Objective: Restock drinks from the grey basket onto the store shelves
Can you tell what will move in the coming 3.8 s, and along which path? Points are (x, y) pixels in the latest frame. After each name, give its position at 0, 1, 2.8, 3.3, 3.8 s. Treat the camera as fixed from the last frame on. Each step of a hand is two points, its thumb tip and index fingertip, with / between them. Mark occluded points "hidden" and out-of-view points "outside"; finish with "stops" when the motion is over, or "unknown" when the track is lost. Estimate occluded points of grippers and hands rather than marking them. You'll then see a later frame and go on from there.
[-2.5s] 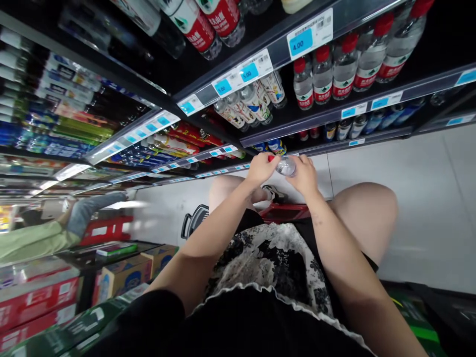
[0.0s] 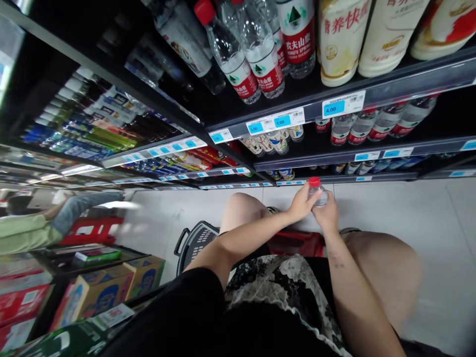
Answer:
small red-capped water bottle: (318, 193) (324, 132) hidden hidden hidden
left hand: (322, 191)/(320, 185) (334, 119)/(320, 114) (224, 205)/(223, 206) (233, 202)/(230, 202) (230, 202)/(229, 202)
right hand: (309, 202)/(320, 192) (298, 203)/(309, 193) (316, 194)/(326, 174) (323, 123)/(332, 120) (324, 116)/(327, 113)

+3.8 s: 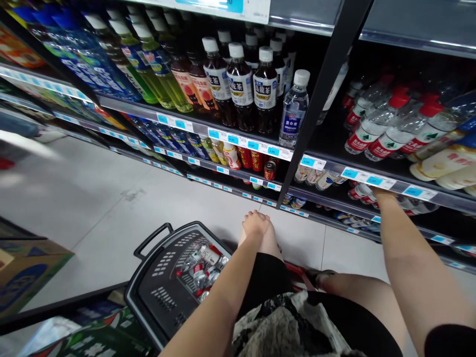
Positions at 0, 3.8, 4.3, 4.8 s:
right hand: (373, 181)/(372, 179) (420, 109)/(447, 102) unknown

